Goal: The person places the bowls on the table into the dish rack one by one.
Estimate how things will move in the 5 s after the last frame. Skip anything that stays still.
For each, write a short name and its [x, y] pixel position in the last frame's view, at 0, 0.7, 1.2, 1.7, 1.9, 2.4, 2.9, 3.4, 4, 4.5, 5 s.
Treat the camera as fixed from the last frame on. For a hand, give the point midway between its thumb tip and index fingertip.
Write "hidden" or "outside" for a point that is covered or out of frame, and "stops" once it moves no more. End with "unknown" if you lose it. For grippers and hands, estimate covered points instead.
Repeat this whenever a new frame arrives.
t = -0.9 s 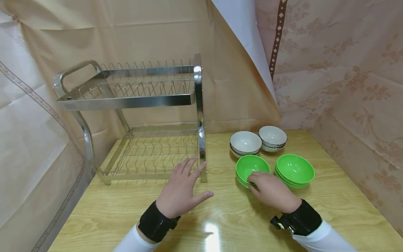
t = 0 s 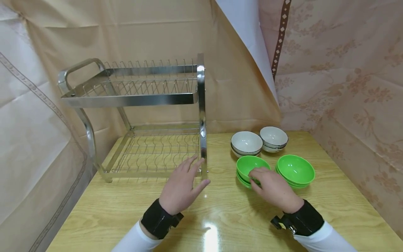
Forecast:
green plastic bowl: [253, 168] [235, 168] [221, 179] [210, 177] [193, 165] [178, 140] [184, 132] [187, 130] [190, 130] stops
left hand: [207, 169] [204, 164] [210, 168] [199, 165] [182, 155] [172, 137] [185, 134] [188, 132] [190, 131] [188, 131] [191, 136]
right hand: [250, 180] [236, 187] [225, 203] [216, 199] [208, 196] [195, 209] [197, 208] [195, 207] [195, 206] [195, 208] [199, 206]

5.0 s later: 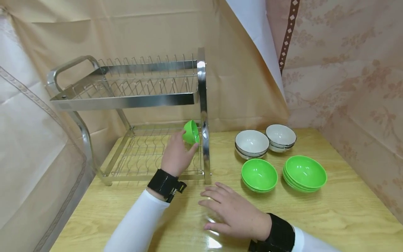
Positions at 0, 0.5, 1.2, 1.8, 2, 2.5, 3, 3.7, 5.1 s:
green plastic bowl: [259, 175] [259, 175] [259, 175] [259, 174] [260, 171] [253, 168] [243, 182] [217, 197] [169, 135]
left hand: [192, 137] [222, 162] [227, 167] [224, 166] [221, 165] [222, 165] [228, 169] [203, 186] [170, 134]
right hand: [202, 215] [234, 208] unknown

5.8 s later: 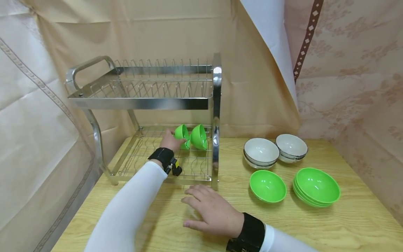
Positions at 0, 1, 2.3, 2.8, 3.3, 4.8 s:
green plastic bowl: [268, 186] [268, 186] [268, 186] [268, 185] [258, 188] [210, 204]
left hand: [180, 136] [193, 162] [219, 205] [218, 202] [215, 193] [198, 192]
right hand: [184, 212] [199, 213] [263, 201] [264, 202] [257, 209] [221, 227]

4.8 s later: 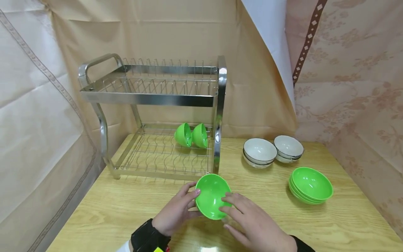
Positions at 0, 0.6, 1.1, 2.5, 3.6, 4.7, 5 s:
green plastic bowl: [213, 196] [166, 155] [165, 137] [169, 134] stops
left hand: [200, 186] [159, 153] [164, 133] [164, 132] [213, 189] [219, 187] [219, 185]
right hand: [222, 219] [184, 210] [169, 210] [174, 207] [238, 198] [251, 161] [251, 160]

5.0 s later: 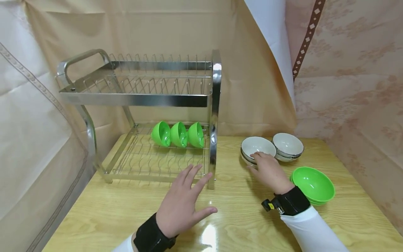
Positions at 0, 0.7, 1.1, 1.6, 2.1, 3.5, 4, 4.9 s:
white ceramic bowl with dark rim: [258, 148] [258, 149] [259, 150] [259, 158] [229, 181] [185, 179] [145, 152] [141, 132]
left hand: [215, 191] [215, 190] [214, 188] [207, 178] [205, 177] [171, 174] [136, 150] [137, 130]
right hand: [250, 161] [255, 161] [257, 157] [259, 168] [234, 201] [206, 207] [184, 218] [170, 217]

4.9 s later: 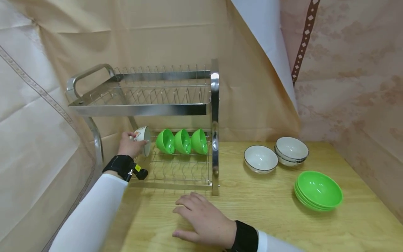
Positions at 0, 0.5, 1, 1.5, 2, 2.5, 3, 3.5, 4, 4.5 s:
left hand: [141, 139] [145, 138] [146, 135] [145, 134] [145, 134] [158, 139] [211, 195] [222, 201] [222, 199] [220, 197]
right hand: [174, 224] [175, 223] [176, 224] [176, 224] [176, 223] [193, 218] [245, 198] [258, 185] [255, 170] [254, 169]

